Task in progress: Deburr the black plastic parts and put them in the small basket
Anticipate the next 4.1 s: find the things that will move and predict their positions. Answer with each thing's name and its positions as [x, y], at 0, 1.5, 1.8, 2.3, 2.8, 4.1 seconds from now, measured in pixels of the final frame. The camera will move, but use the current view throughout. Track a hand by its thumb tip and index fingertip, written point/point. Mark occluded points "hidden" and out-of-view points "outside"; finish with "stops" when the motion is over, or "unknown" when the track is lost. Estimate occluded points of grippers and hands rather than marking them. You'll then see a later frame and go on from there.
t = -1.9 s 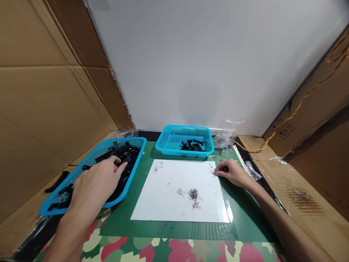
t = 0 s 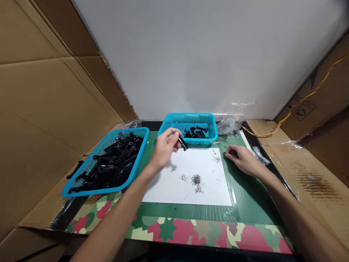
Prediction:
black plastic part: [182, 143] [199, 159] [199, 159] [205, 164] [207, 167] [208, 167]
left hand: [181, 132]/[180, 136] [206, 161]/[207, 168] [206, 160]/[207, 165] [210, 171]/[211, 165] [212, 172]/[213, 171] [212, 170]/[213, 169]
right hand: [226, 153]/[228, 157] [210, 165]/[210, 163] [214, 166]/[209, 168] [218, 162]/[219, 165] [216, 164]/[216, 169] [217, 164]/[218, 169]

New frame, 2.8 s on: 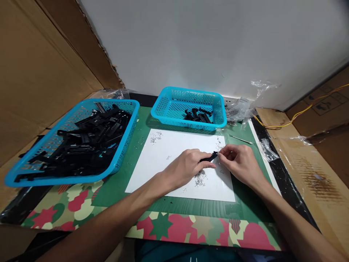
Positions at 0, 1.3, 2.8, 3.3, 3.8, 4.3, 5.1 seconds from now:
black plastic part: [209, 157] [209, 157] [211, 157] [210, 157] [204, 144] [203, 139] [204, 139]
thin metal deburring tool: [240, 139] [240, 139] [226, 146] [225, 148] [239, 143] [246, 140] [246, 140]
left hand: [216, 165]/[215, 162] [216, 162]/[215, 160] [216, 164]/[217, 162] [213, 161]/[217, 161] [210, 150]/[208, 145] [207, 145]/[207, 150] [208, 149]/[212, 148]
right hand: [219, 155]/[219, 160] [221, 155]/[221, 160] [218, 151]/[222, 153] [219, 152]/[220, 154] [236, 144]/[246, 153] [218, 159]/[216, 162] [223, 150]/[223, 156]

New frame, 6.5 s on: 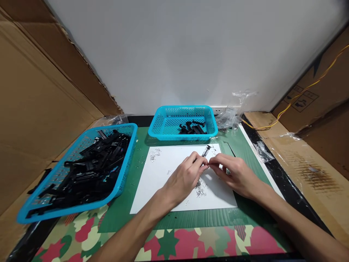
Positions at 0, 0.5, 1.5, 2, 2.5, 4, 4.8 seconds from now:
black plastic part: [205, 153] [205, 152] [209, 154] [211, 155] [211, 156] [213, 158] [209, 163]
left hand: [206, 166]/[208, 167] [210, 163]/[212, 165] [208, 165]/[209, 146] [209, 166]/[212, 148] [207, 166]/[213, 149] [209, 167]/[208, 158] [208, 170]/[206, 169]
right hand: [213, 166]/[207, 167] [218, 162]/[214, 166] [218, 167]/[214, 168] [219, 168]/[212, 168] [218, 168]/[212, 171] [221, 160]/[215, 163] [210, 166]/[208, 169]

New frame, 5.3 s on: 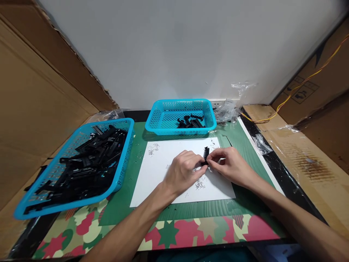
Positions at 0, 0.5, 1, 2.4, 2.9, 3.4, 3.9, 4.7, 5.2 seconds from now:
black plastic part: [206, 156] [206, 156] [205, 157] [208, 159] [205, 163] [205, 164] [205, 163] [205, 164] [207, 155]
thin metal deburring tool: [229, 142] [229, 142] [229, 142] [225, 143] [210, 150] [209, 151] [208, 151] [206, 154] [224, 140]
right hand: [209, 162]/[207, 166] [209, 162]/[206, 165] [208, 162]/[206, 170] [218, 150]/[216, 152] [207, 156]/[210, 165] [208, 157]/[212, 165] [208, 156]/[212, 163] [207, 159]/[210, 167] [220, 143]/[225, 152]

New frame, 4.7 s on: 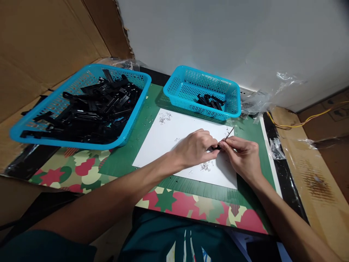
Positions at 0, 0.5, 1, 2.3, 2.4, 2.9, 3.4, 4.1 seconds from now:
black plastic part: [215, 147] [222, 138] [222, 130] [220, 143] [220, 142] [225, 140] [209, 93] hidden
thin metal deburring tool: [227, 135] [249, 127] [245, 133] [255, 134] stops
left hand: [218, 150]/[212, 152] [215, 144]/[217, 140] [211, 134]/[219, 130] [222, 148]/[229, 142] [222, 148]/[228, 142] [222, 143]/[228, 137] [212, 94]/[214, 92] [146, 72]/[148, 80]
right hand: [221, 142]/[219, 151] [241, 130]/[240, 141] [246, 138]/[249, 144] [228, 143]/[224, 144] [228, 143]/[224, 144] [236, 139]/[231, 141] [250, 135]/[245, 134] [235, 141]/[228, 134]

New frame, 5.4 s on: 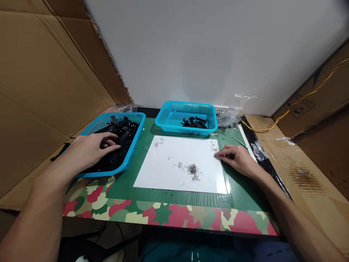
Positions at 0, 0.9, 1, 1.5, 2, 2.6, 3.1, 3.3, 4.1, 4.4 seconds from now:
black plastic part: hidden [117, 122] [136, 119] [195, 141] [198, 145] [198, 146] [198, 146] [198, 145] [198, 142] [201, 145]
left hand: [124, 142]/[117, 139] [122, 125]/[122, 120] [137, 122]/[141, 120] [200, 144]/[202, 139] [199, 148]/[202, 141] [200, 150]/[203, 141] [200, 149]/[203, 141] [200, 149]/[204, 142] [198, 150]/[207, 148] [208, 158]/[210, 153]
right hand: [218, 156]/[214, 158] [215, 157]/[214, 159] [214, 158]/[213, 159] [215, 153]/[214, 154] [215, 156]/[215, 157] [214, 155]/[213, 156] [213, 154]/[212, 156] stops

